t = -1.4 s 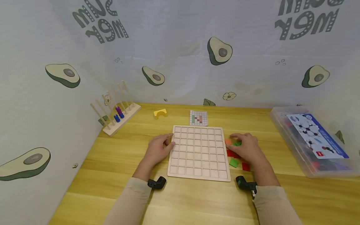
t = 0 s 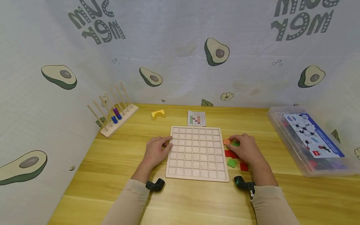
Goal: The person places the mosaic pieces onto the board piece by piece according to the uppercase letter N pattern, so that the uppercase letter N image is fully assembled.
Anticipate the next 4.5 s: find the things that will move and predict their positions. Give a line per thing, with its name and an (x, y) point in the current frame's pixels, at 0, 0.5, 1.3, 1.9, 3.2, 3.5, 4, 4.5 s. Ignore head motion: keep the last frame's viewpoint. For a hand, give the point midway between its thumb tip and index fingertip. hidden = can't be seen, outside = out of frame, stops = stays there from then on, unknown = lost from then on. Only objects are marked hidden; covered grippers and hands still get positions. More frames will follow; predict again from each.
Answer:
orange square tile: (227, 142) (227, 139) (210, 141) (203, 143) stops
right hand: (235, 144) (235, 141) (218, 142) (212, 143) (211, 144) (216, 142) (236, 147) (250, 152)

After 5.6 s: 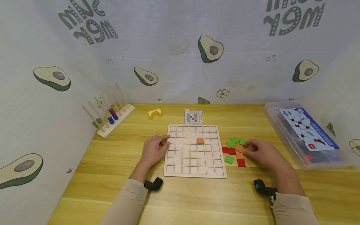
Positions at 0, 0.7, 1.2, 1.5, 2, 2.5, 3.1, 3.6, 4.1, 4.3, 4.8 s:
orange square tile: (240, 148) (239, 148) (240, 147) (240, 148) (241, 148) (237, 145) (215, 146) (202, 147) stops
right hand: (251, 151) (249, 151) (250, 151) (250, 150) (251, 151) (247, 148) (223, 149) (211, 148) stops

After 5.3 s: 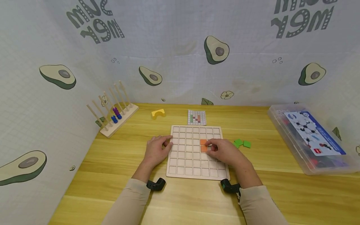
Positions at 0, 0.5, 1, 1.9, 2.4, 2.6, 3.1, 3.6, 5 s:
orange square tile: hidden hidden hidden (244, 157) (244, 157) (244, 157) (244, 157) (244, 157) (229, 149)
right hand: (213, 150) (220, 150) (239, 155) (250, 156) (255, 159) (254, 159) (254, 160) (255, 160) (239, 153)

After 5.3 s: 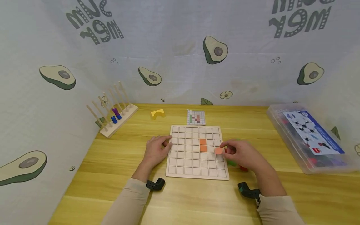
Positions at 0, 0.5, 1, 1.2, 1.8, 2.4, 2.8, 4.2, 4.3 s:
orange square tile: (218, 151) (207, 154) (204, 155) stops
right hand: (228, 153) (217, 156) (214, 157) (214, 157) (213, 157) (222, 153) (224, 153) (235, 162) (237, 163)

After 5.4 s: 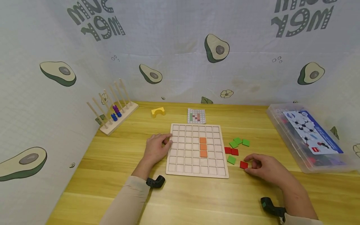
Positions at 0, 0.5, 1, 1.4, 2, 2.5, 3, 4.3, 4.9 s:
red square tile: (244, 165) (243, 165) (241, 163) (224, 160) (210, 161) (205, 161) stops
right hand: (252, 167) (253, 167) (249, 166) (233, 164) (219, 164) (213, 164) (213, 165) (232, 155) (245, 153)

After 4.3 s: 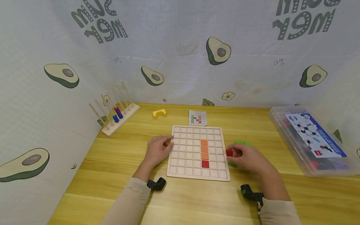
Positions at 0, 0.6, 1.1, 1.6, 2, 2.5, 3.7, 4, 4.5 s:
red square tile: (236, 154) (236, 154) (236, 154) (236, 154) (236, 154) (236, 155) (226, 154) (217, 156) (203, 157)
right hand: (233, 157) (247, 156) (247, 156) (246, 156) (246, 157) (246, 157) (234, 158) (226, 159) (212, 160)

